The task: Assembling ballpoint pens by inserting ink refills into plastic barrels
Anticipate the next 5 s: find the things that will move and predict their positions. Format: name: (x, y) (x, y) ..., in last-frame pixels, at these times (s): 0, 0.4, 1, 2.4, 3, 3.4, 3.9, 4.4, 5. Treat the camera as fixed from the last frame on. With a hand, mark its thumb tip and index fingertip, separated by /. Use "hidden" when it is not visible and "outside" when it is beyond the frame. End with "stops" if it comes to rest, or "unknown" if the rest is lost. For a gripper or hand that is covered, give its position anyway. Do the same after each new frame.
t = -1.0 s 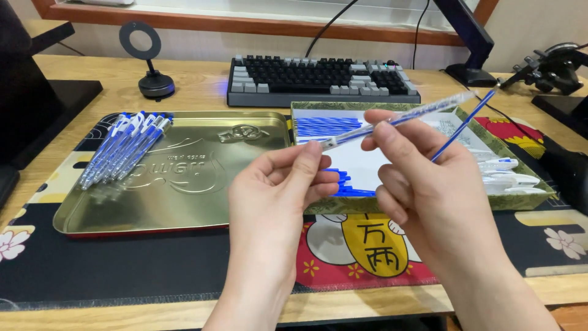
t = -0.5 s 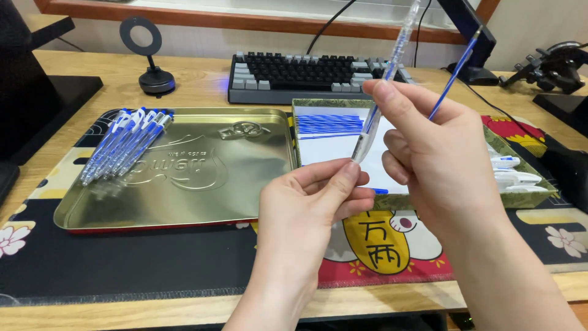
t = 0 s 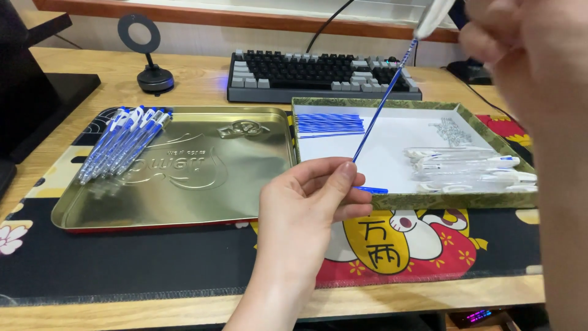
clear pen barrel with white clip: (435, 14) (552, 32) (475, 162) hidden hidden hidden hidden hidden hidden
blue ink refill: (382, 102) (364, 91) (363, 82) (401, 106) (400, 107) (387, 98) (380, 95) (373, 94) (351, 90)
blue ink refill: (484, 111) (497, 129) (512, 150) hidden (468, 79) (423, 116) (422, 110) (421, 67) (377, 84)
small metal spring: (407, 55) (379, 41) (373, 35) hidden hidden hidden hidden hidden hidden
left hand: (352, 166)/(355, 165) (339, 158)/(345, 158) (336, 153)/(339, 154) (356, 171)/(361, 172) (357, 169)/(362, 169) (350, 165)/(354, 165) (347, 160)/(351, 163) (345, 157)/(349, 160) (298, 151)/(314, 149)
right hand: outside (506, 31)/(511, 18) (493, 173)/(483, 166) unknown

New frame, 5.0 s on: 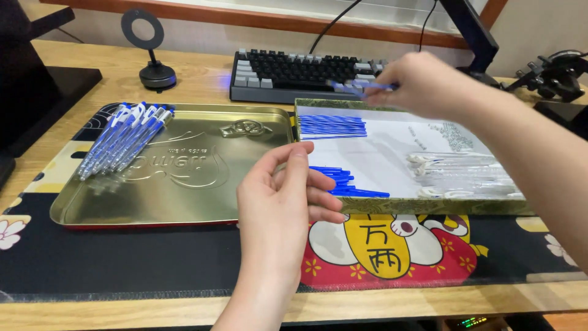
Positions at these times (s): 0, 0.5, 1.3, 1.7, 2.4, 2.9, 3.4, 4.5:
blue ink refill: (354, 90) (340, 145) (340, 145) (340, 145) (340, 145) (340, 145) (340, 145) hidden
blue ink refill: (379, 85) (410, 107) (373, 104) (368, 102) (377, 109) (442, 120) (450, 111) (351, 84)
left hand: (299, 150)/(316, 148) (302, 150)/(319, 149) (307, 153)/(324, 152) (310, 155)/(326, 154) (313, 153)/(328, 155) (315, 155)/(332, 155) (315, 157)/(332, 157) (239, 129)/(250, 132)
right hand: (367, 101)/(367, 98) (408, 130)/(416, 133) (368, 126)/(384, 136) (362, 124)/(380, 135) (374, 131)/(373, 130) (442, 142)/(446, 146) (433, 129)/(441, 137) (356, 97)/(355, 116)

